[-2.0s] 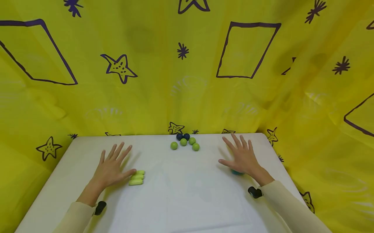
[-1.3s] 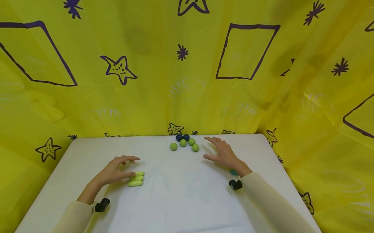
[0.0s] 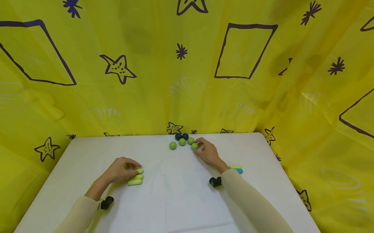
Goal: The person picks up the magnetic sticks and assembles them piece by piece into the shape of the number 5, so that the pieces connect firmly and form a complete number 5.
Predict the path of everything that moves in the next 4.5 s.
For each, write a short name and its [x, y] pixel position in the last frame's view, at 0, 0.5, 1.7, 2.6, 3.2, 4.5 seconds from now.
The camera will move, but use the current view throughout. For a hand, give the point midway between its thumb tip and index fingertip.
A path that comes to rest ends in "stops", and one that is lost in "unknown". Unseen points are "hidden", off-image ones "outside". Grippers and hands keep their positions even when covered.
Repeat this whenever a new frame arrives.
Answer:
green magnetic ball: [195, 146] [195, 146] [193, 160] stops
light green magnetic stick: [138, 172] [138, 170] [147, 167] [167, 164] [173, 162] [182, 160]
left hand: [141, 171] [141, 172] [153, 169] [173, 166] [179, 163] [188, 161]
right hand: [197, 147] [197, 147] [196, 160] stops

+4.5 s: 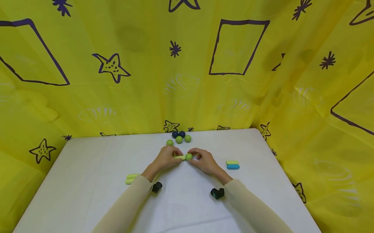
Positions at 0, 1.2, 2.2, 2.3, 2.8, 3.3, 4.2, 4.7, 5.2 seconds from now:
green magnetic ball: [169, 143] [169, 143] [170, 144] [170, 144] [170, 144] [169, 145] [168, 156] stops
left hand: [185, 158] [171, 149] [173, 144] [173, 144] [173, 145] [173, 146] [171, 156] [173, 158] [174, 158]

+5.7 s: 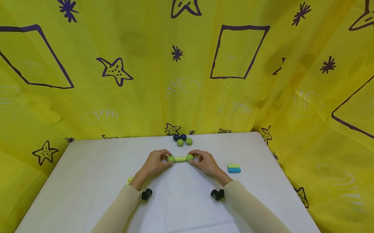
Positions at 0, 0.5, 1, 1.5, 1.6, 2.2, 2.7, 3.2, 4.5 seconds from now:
green magnetic ball: [190, 158] [188, 153] [188, 151] stops
light green magnetic stick: [181, 159] [179, 155] [179, 152] stops
green magnetic ball: [171, 159] [170, 156] [170, 151] stops
left hand: [175, 161] [173, 156] [173, 152] [174, 151] [174, 151] [166, 152] [149, 168] [142, 177] [142, 179]
right hand: [192, 159] [190, 154] [190, 151] stops

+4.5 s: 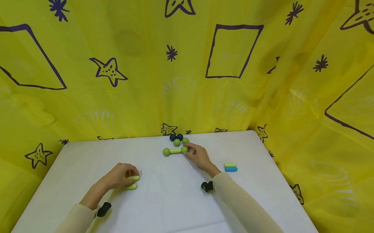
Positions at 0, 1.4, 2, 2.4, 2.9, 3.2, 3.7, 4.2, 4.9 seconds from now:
light green magnetic stick: [134, 178] [154, 166] [164, 162] [165, 161] stops
left hand: [139, 179] [158, 164] [167, 160] [169, 160] stops

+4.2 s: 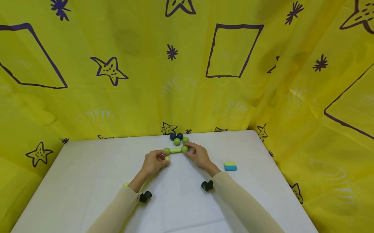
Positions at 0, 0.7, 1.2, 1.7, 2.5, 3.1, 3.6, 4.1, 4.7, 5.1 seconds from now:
green magnetic ball: [177, 142] [177, 142] [177, 142] [177, 142] [178, 141] [177, 142] [172, 144] [164, 156] [165, 166] [166, 167]
left hand: [172, 160] [171, 158] [176, 144] [180, 141] [181, 142] [180, 142] [176, 145] [168, 157] [169, 167] [170, 169]

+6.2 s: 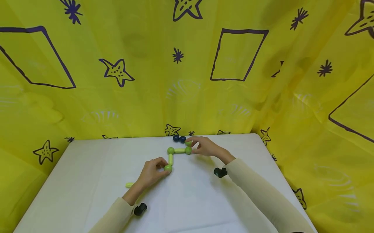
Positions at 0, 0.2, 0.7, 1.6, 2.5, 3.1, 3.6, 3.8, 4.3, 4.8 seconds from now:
right hand: [191, 148] [186, 151] [175, 158] [173, 162] [173, 160] [173, 160] [174, 161] [173, 161] [176, 158] [193, 154]

